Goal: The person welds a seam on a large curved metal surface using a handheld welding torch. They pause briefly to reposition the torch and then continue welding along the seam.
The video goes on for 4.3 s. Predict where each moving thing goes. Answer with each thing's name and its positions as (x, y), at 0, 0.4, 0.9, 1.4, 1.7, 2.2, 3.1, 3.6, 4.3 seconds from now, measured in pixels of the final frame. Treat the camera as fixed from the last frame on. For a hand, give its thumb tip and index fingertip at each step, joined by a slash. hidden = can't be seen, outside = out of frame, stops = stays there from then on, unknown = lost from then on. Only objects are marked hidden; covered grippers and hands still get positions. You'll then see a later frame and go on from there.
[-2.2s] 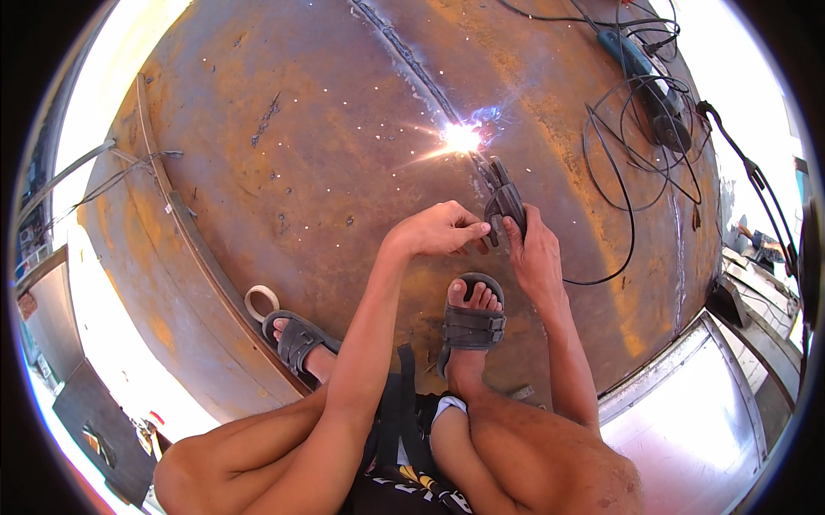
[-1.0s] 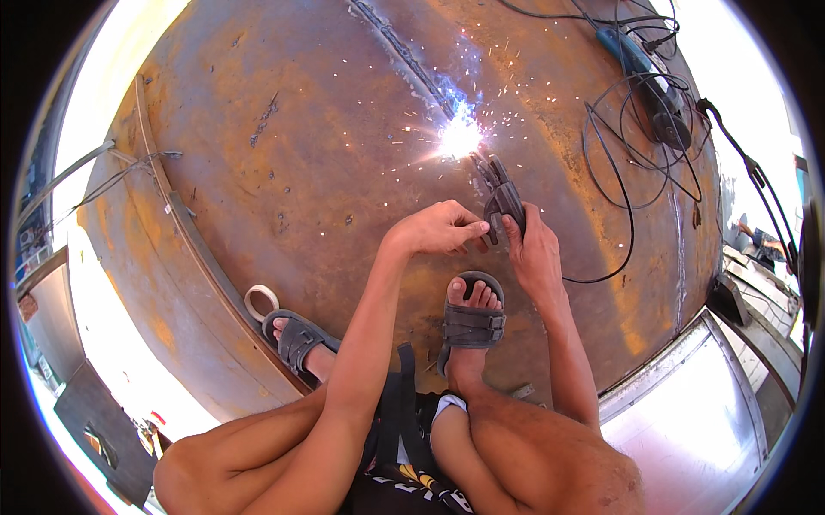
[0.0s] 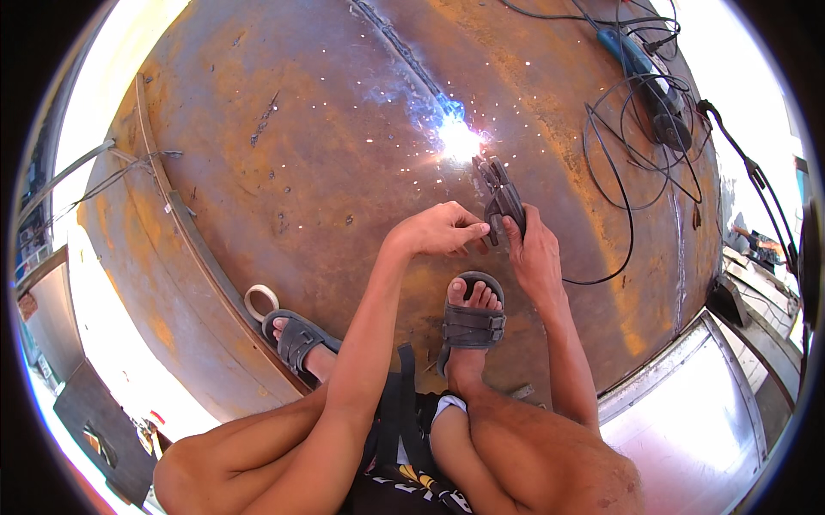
black welding electrode holder with rod: (504, 203) (505, 203) (505, 205) (505, 205) (505, 205) (505, 205) (505, 206) (504, 206) (541, 198)
left hand: (488, 228)/(483, 245) (490, 230)/(484, 243) (492, 233)/(487, 242) (491, 234)/(487, 239) (493, 235)/(486, 240) (493, 235)/(485, 242) (492, 236)/(486, 244) (490, 237)/(485, 243) (503, 277)/(498, 253)
right hand: (506, 217)/(519, 208) (507, 218)/(520, 209) (508, 218)/(520, 208) (506, 219)/(520, 208) (506, 219)/(519, 210) (507, 219)/(520, 210) (507, 220)/(519, 210) (506, 220)/(520, 210) (535, 211)/(551, 197)

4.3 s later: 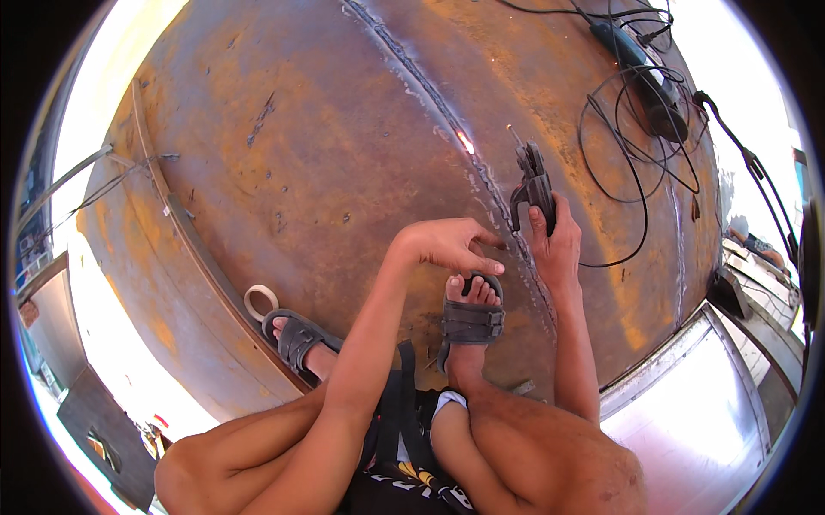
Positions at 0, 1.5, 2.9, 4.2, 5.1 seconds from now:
black welding electrode holder with rod: (536, 192) (508, 212) (513, 205) (525, 229) (511, 196)
left hand: (500, 271)/(495, 248) (509, 253)/(488, 225) (521, 254)/(491, 221) (537, 279)/(505, 243) (527, 230)/(500, 206)
right hand: (531, 205)/(547, 191) (518, 230)/(524, 202) (520, 224)/(530, 198) (534, 247)/(540, 218) (522, 214)/(525, 183)

